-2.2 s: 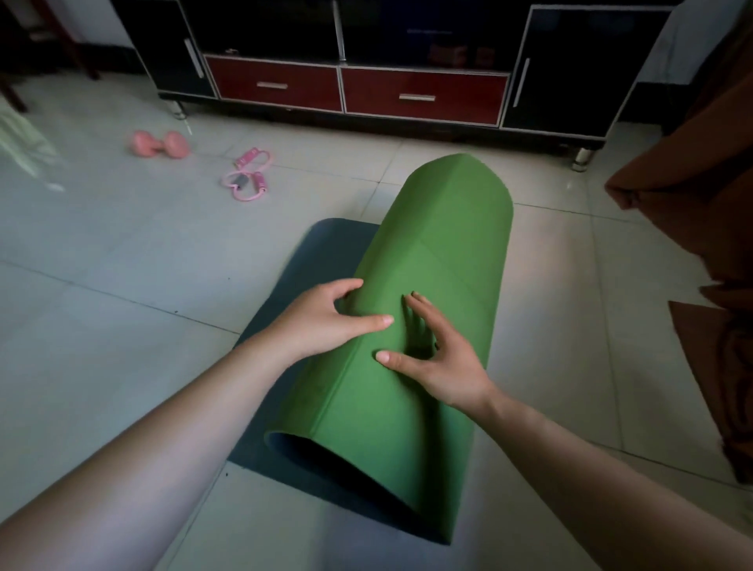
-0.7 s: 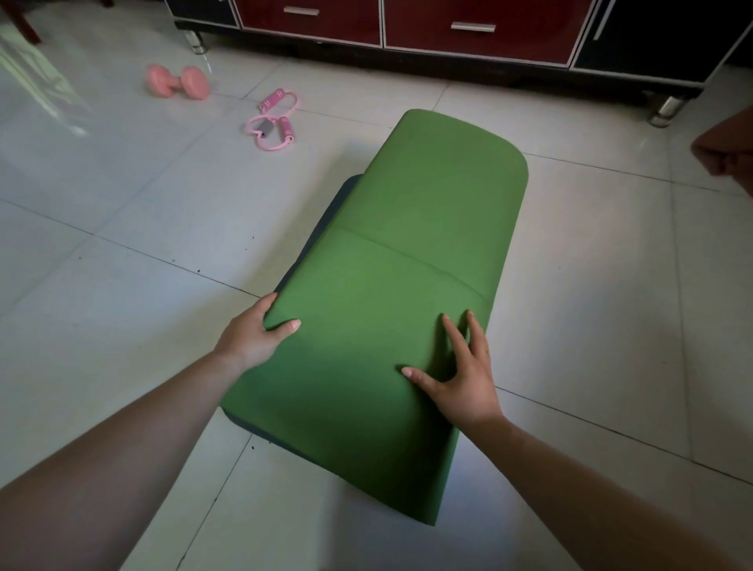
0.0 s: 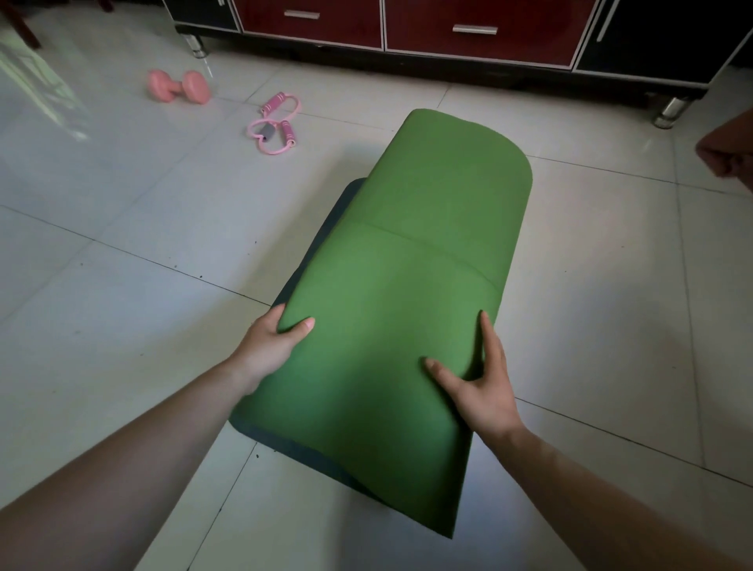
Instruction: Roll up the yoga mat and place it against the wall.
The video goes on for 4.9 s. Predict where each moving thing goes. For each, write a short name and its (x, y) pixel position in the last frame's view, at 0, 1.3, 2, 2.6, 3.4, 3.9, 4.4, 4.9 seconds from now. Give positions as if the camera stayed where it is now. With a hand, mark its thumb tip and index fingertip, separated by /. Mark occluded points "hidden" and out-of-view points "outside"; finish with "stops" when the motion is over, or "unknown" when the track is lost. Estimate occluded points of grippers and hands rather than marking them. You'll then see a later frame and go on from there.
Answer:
green yoga mat: (394, 300) (424, 313) (447, 314) (491, 301) (667, 181) (721, 151) outside hidden
left hand: (313, 320)/(311, 310) (337, 382)/(318, 364) (367, 446)/(353, 364) (406, 381)/(408, 315) (573, 139)/(543, 82) (596, 276)/(649, 200) (730, 7)/outside unknown
right hand: (425, 365)/(478, 310) (447, 422)/(467, 351) (475, 419)/(496, 351) (499, 455)/(494, 378) (639, 326)/(660, 261) (707, 239)/(695, 181) outside unknown

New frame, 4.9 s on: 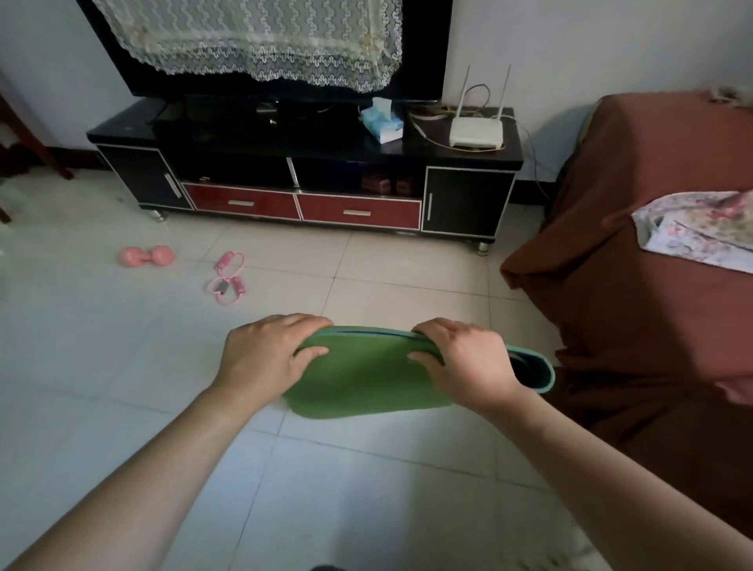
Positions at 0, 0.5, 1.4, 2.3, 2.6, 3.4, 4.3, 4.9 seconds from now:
green yoga mat: (371, 371) outside (100, 157) (291, 11) outside outside outside outside
left hand: (324, 349)/(324, 326) outside outside/(9, 87) (240, 8)/outside outside outside outside outside
right hand: (415, 360)/(421, 341) (234, 412)/(284, 285) (237, 158)/(238, 120) (333, 10)/(333, 1) outside outside outside outside

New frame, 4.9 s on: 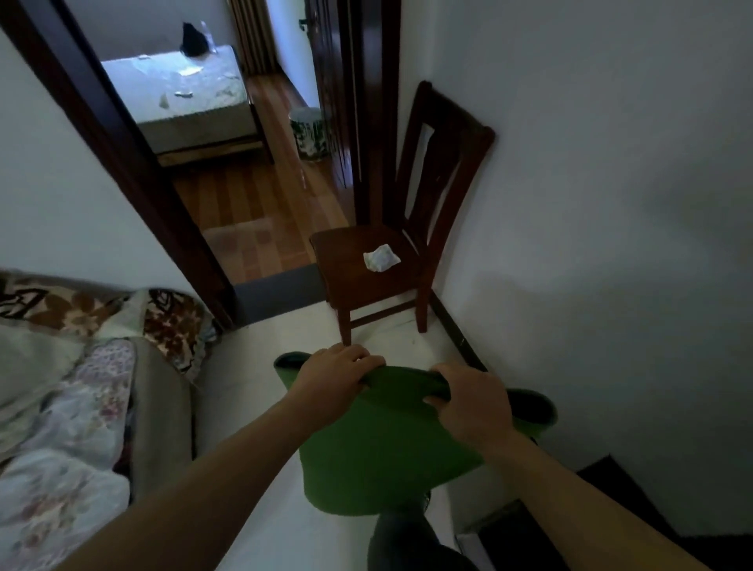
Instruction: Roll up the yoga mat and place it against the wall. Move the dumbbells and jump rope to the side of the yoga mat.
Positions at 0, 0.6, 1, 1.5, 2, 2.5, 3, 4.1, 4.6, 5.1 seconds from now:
green yoga mat: (388, 436) (420, 329) (436, 319) (430, 355) (420, 361) (431, 353) (429, 358) (432, 346) (440, 353) (440, 353)
left hand: (373, 377)/(388, 350) (406, 247)/(424, 233) (423, 207)/(438, 201) (421, 247)/(435, 244) (412, 266)/(426, 264) (416, 271)/(431, 262) (413, 285)/(430, 267) (428, 285)/(434, 269) (443, 243)/(448, 240) (474, 198)/(490, 200)
right hand: (421, 394)/(428, 372) (451, 246)/(452, 237) (452, 218)/(456, 217) (453, 258)/(457, 256) (442, 281)/(446, 281) (456, 273)/(459, 271) (445, 285)/(455, 279) (440, 282)/(459, 271) (450, 258)/(466, 251) (472, 215)/(500, 211)

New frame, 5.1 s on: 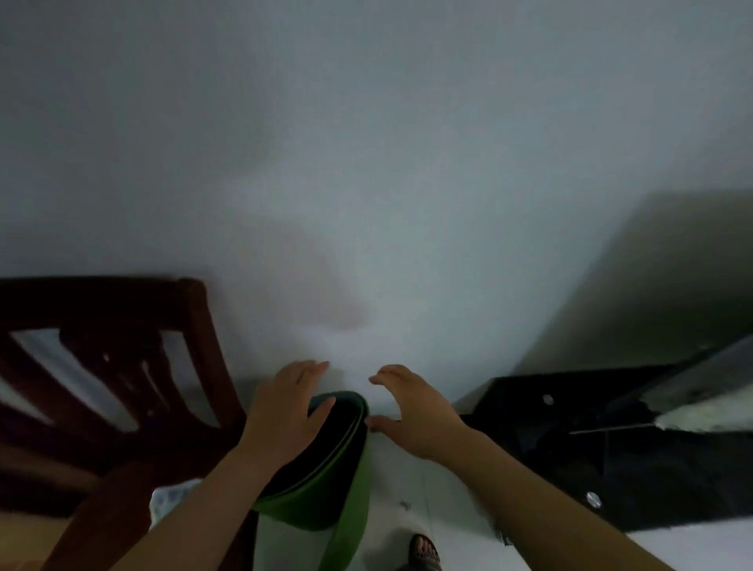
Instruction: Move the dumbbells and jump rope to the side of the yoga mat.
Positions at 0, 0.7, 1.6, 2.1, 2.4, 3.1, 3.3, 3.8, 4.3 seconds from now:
left hand: (333, 393)/(324, 364) (534, 517)/(529, 456) outside outside outside outside outside outside outside
right hand: (363, 415)/(367, 371) outside/(588, 540) outside outside outside outside outside outside outside

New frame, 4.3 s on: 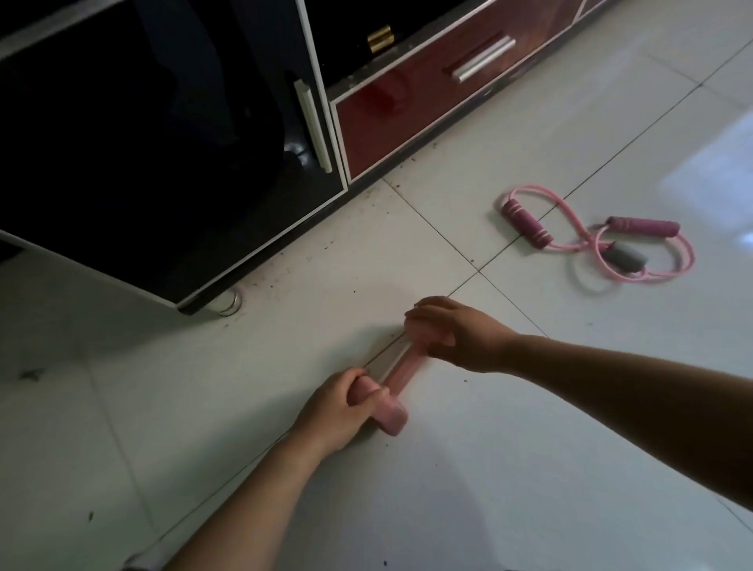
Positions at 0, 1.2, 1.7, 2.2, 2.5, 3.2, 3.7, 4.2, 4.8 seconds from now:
pink dumbbell: (402, 372) (386, 364) (373, 365) (272, 374) (230, 385) (89, 390) (83, 370) (51, 330) (40, 324)
left hand: (384, 390)/(368, 365) (343, 411)/(359, 353) (346, 404)/(339, 346) (229, 414)/(223, 362) (172, 424)/(166, 377) outside outside outside (104, 375)/(122, 338)
right hand: (421, 350)/(407, 315) (426, 387)/(412, 320) (406, 391)/(400, 326) (278, 398)/(275, 332) (221, 412)/(213, 355) (53, 404)/(30, 380) (21, 386)/outside outside (226, 376)/(226, 330)

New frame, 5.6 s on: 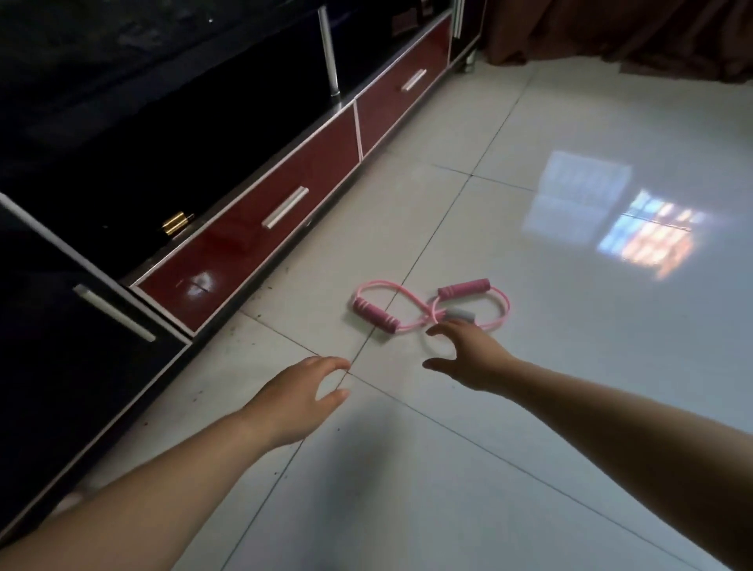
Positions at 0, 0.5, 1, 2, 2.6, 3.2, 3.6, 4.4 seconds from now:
pink jump rope: (429, 308) (432, 305) (394, 413) (282, 413) outside outside outside outside
left hand: (349, 382)/(353, 354) (315, 393)/(318, 368) (346, 417)/(351, 387) (151, 492)/(155, 430) outside outside outside outside
right hand: (423, 363)/(427, 330) (417, 342)/(417, 310) (406, 446)/(400, 427) (246, 430)/(220, 401) outside outside outside outside

